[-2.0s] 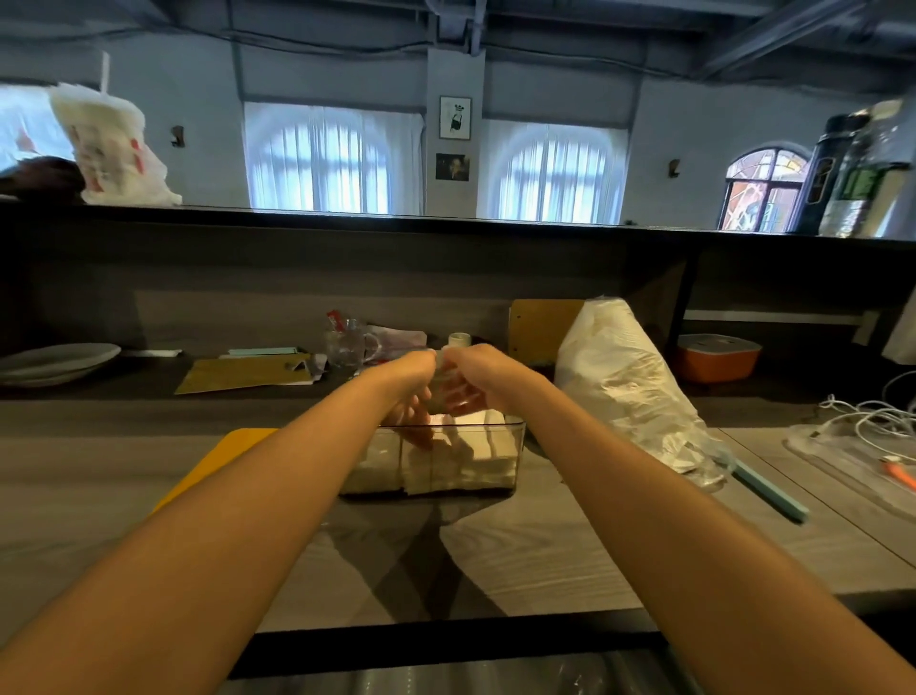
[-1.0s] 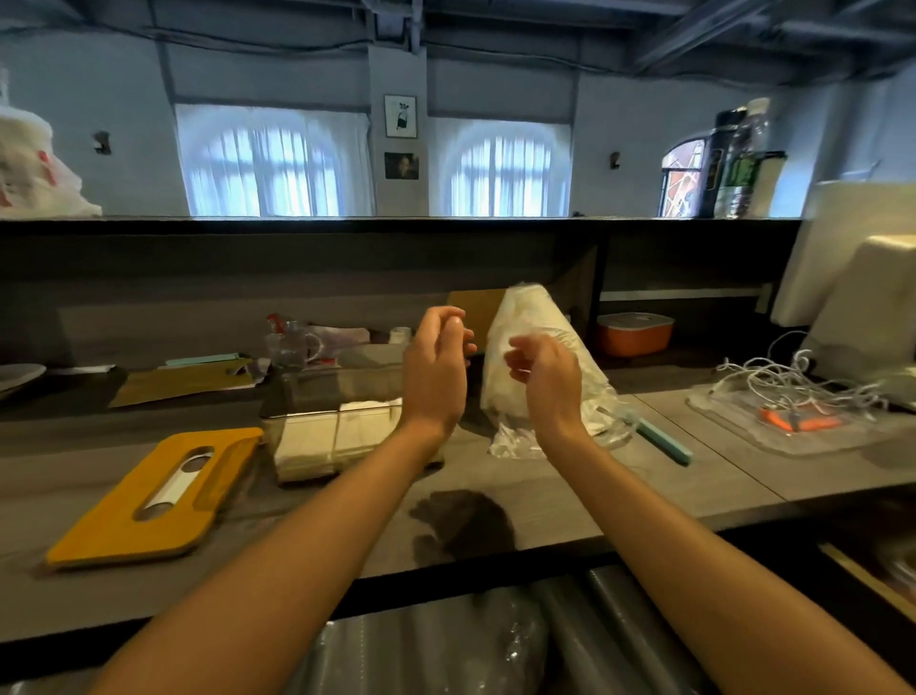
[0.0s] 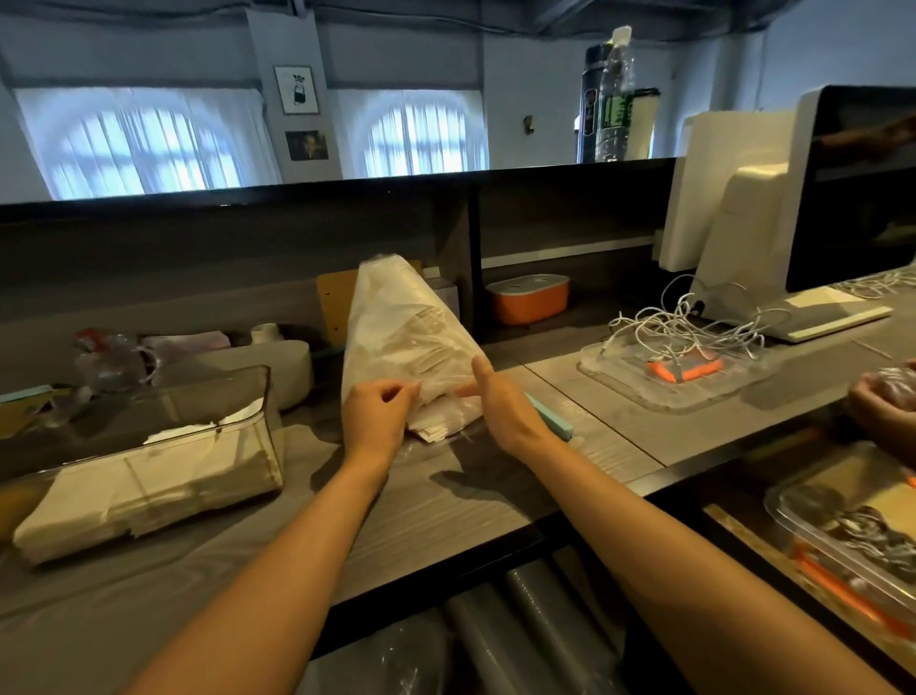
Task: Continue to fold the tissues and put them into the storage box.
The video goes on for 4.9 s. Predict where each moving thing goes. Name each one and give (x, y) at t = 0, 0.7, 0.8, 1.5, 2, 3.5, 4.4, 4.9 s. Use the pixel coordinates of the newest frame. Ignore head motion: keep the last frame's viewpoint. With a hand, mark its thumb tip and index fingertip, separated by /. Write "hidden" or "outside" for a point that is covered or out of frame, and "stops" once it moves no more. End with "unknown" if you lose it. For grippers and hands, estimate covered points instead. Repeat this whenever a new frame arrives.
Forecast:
stack of white tissues: (441, 418) (428, 410) (428, 411) (448, 365) (431, 394) (436, 432) (446, 412) (438, 401)
left hand: (418, 381)/(425, 395) (398, 366)/(406, 367) (396, 367)/(408, 370) (393, 349)/(425, 356) (424, 375)/(425, 364) (401, 375)/(415, 385) (447, 392)/(447, 388) (439, 397)/(437, 388)
right hand: (474, 356)/(450, 384) (428, 416)/(436, 415) (431, 409)/(443, 423) (460, 349)/(452, 348) (431, 360)/(439, 354) (440, 396)/(437, 375) (451, 395)/(452, 374) (460, 365)/(445, 365)

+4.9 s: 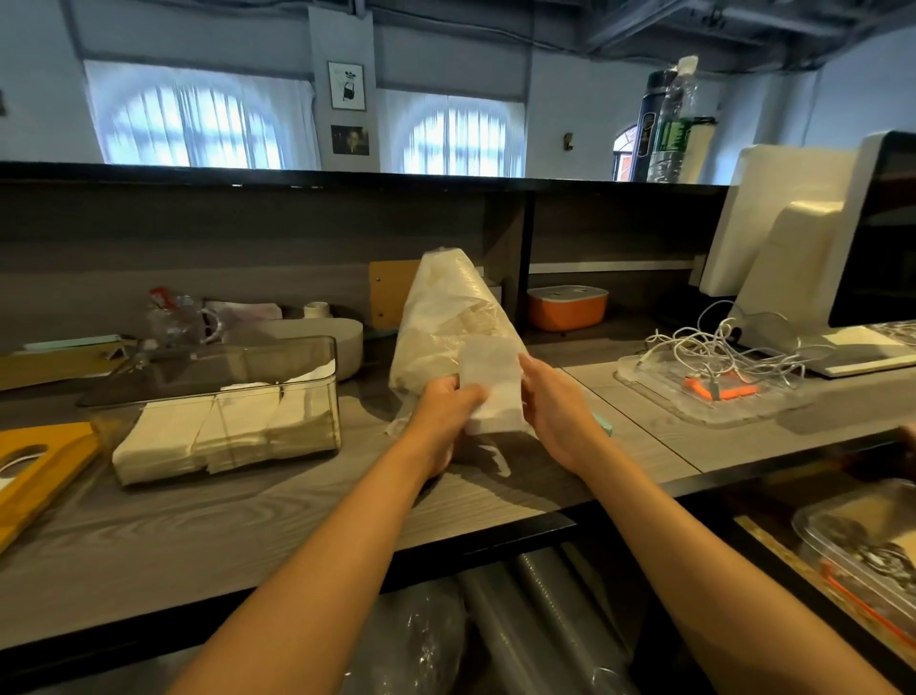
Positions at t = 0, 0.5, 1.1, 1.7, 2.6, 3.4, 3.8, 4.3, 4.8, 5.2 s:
stack of white tissues: (491, 385) (423, 373) (427, 360) (434, 369) (412, 354) (427, 357) (403, 358) (387, 351) stops
loose white tissue: hidden hidden hidden hidden (489, 376) (497, 397) (483, 321) (457, 390) (456, 391) (448, 395)
left hand: (491, 383)/(486, 375) (422, 355)/(422, 362) (416, 344)/(425, 339) (423, 349)/(428, 349) (399, 335)/(404, 334) (417, 342)/(424, 340) (390, 344)/(404, 347) (372, 343)/(393, 335) (376, 345)/(388, 340) (368, 348)/(389, 345)
right hand: (515, 355)/(499, 354) (528, 365)/(503, 404) (474, 335)/(468, 343) (462, 387)/(481, 362) (487, 355)/(493, 345) (508, 348)/(514, 341) (520, 278)/(507, 303) (468, 355)/(464, 374) (457, 339)/(454, 328) (441, 354)/(433, 370)

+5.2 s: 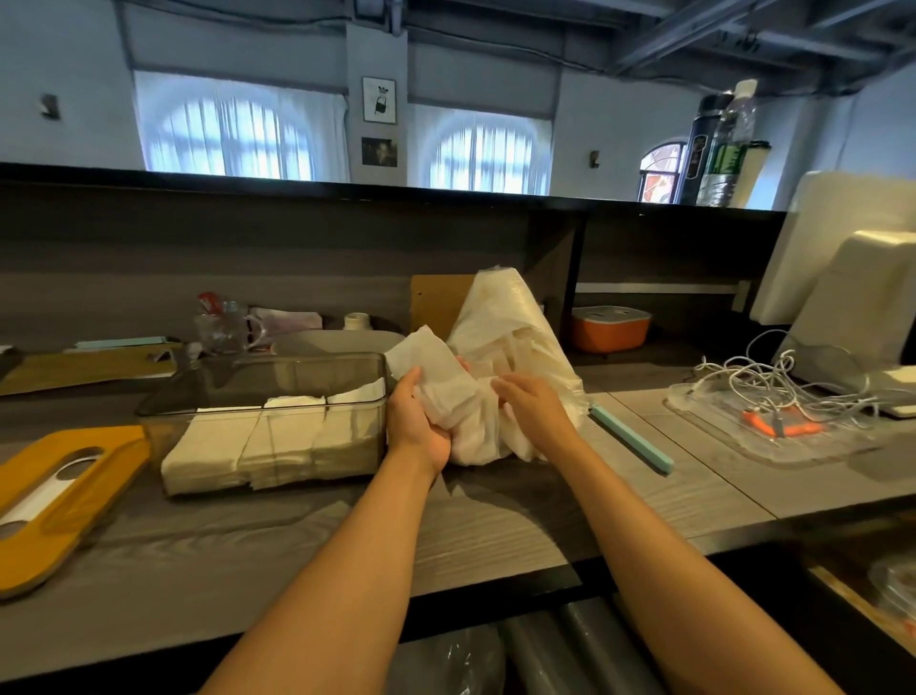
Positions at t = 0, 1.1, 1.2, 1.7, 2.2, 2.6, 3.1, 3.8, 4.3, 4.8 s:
stack of white tissues: (434, 377) (438, 380) (444, 378) (465, 386) (441, 395) (465, 394) (450, 385) (501, 407) (479, 390) (486, 397)
loose white tissue: (501, 420) (504, 395) (517, 393) (531, 392) (536, 372) (519, 381) (537, 376) (518, 385) (554, 363) (510, 379)
left hand: (420, 367)/(439, 364) (419, 372)/(435, 364) (424, 370)/(439, 364) (434, 361)/(473, 360) (435, 374)/(458, 369) (453, 342)/(479, 352) (434, 367)/(439, 362) (507, 401)/(503, 395) (476, 387)/(485, 384) (490, 389)/(495, 384)
right hand: (495, 378)/(484, 393) (511, 376)/(505, 384) (527, 364)/(519, 367) (553, 354)/(544, 350) (536, 357)/(548, 344) (496, 366)/(503, 356) (525, 364)/(534, 362) (535, 343)/(519, 351) (556, 344)/(561, 317) (512, 365)/(533, 328)

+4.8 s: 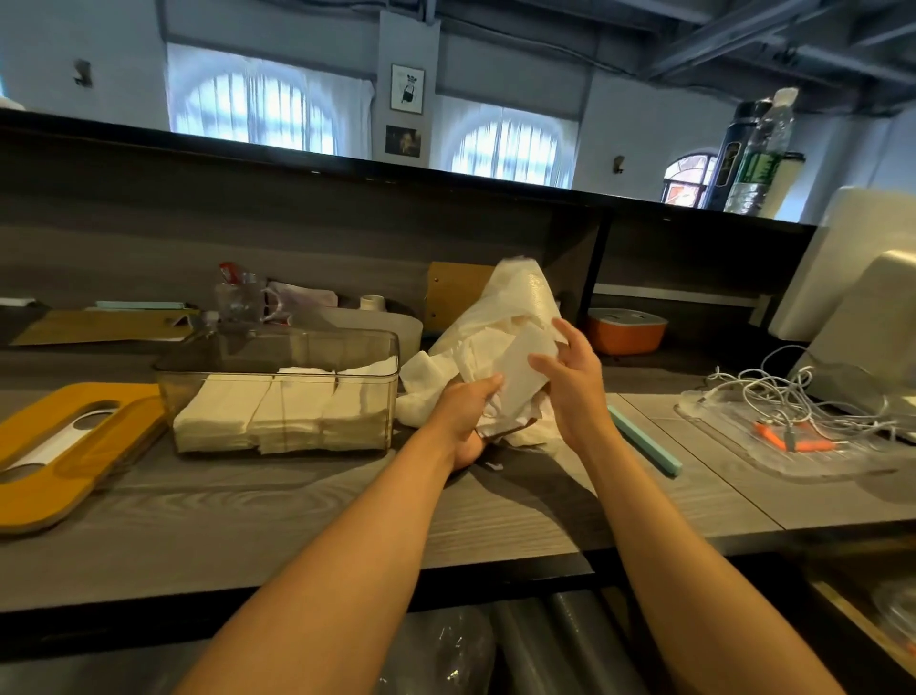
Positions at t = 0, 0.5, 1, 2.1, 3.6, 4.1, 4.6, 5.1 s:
stack of white tissues: (498, 384) (502, 381) (508, 386) (503, 386) (509, 397) (530, 420) (526, 429) (509, 437)
left hand: (504, 377)/(508, 373) (507, 380)/(502, 368) (502, 360)/(508, 360) (488, 359)/(509, 366) (528, 393)/(531, 383) (546, 416)/(542, 398) (517, 400)/(503, 385) (479, 383)/(486, 399)
right hand: (528, 354)/(551, 319) (535, 341)/(533, 347) (510, 365)/(515, 371) (506, 365)/(510, 343) (531, 340)/(526, 338) (533, 388)/(539, 378) (541, 410)/(555, 384) (518, 389)/(526, 407)

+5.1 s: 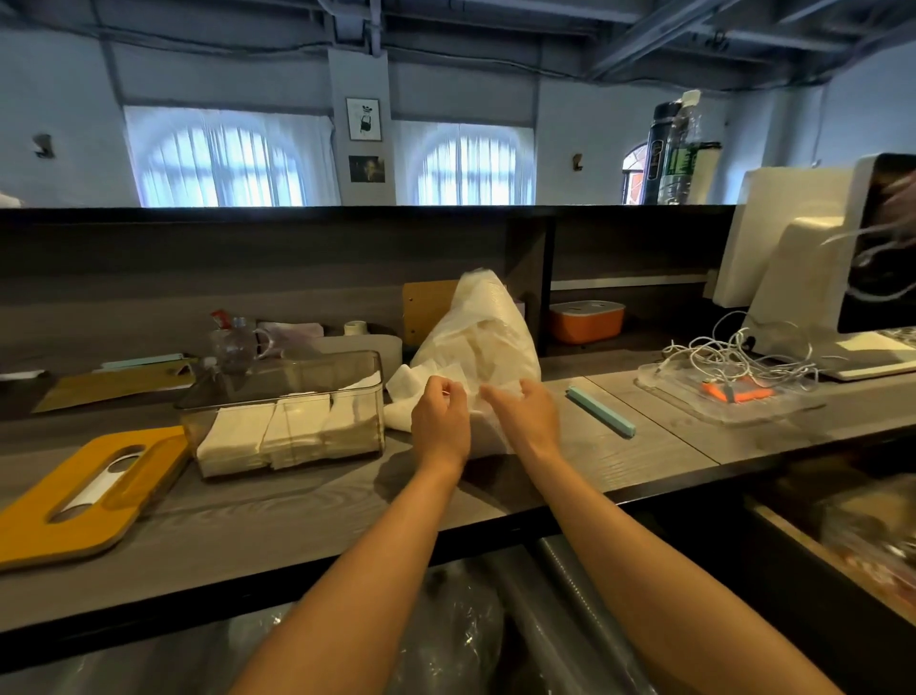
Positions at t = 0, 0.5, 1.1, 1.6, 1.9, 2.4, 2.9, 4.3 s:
stack of white tissues: (484, 424) (489, 426) (489, 430) (468, 412) (500, 403) (478, 398) (472, 416) (486, 431)
left hand: (452, 381)/(460, 394) (448, 387)/(456, 398) (458, 386)/(465, 419) (428, 369)/(438, 411) (501, 400)/(493, 400) (464, 376)/(468, 377) (457, 378)/(434, 372) (453, 379)/(457, 394)
right hand: (486, 382)/(496, 396) (510, 384)/(505, 380) (496, 386)/(489, 390) (471, 414)/(477, 372) (511, 386)/(533, 365) (488, 376)/(482, 374) (482, 411)/(480, 381) (499, 381)/(497, 383)

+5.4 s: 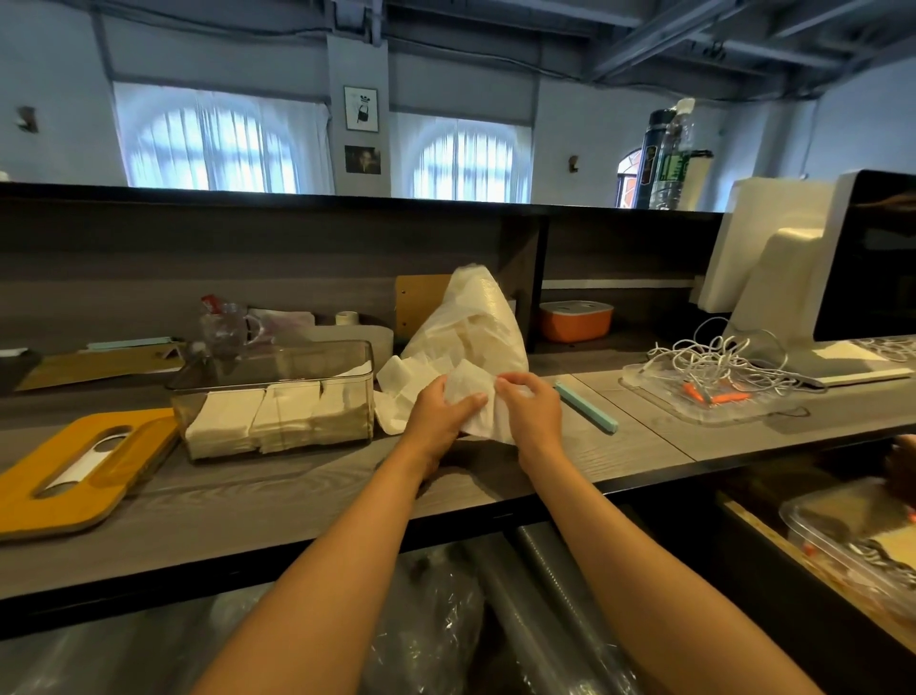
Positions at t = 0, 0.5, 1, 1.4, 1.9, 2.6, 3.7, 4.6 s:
stack of white tissues: (477, 401) (482, 404) (478, 388) (474, 380) (470, 382) (474, 407) (438, 405) (225, 320)
left hand: (484, 386)/(471, 373) (470, 377)/(472, 380) (466, 377)/(467, 379) (441, 372)/(460, 378) (453, 369)/(459, 365) (452, 388)/(440, 380) (403, 339)/(407, 383) (176, 292)/(184, 291)
right hand: (501, 378)/(496, 376) (480, 369)/(479, 370) (482, 343)/(481, 345) (480, 324)/(476, 323) (503, 353)/(496, 363) (502, 365)/(493, 371) (447, 395)/(443, 375) (235, 314)/(254, 316)

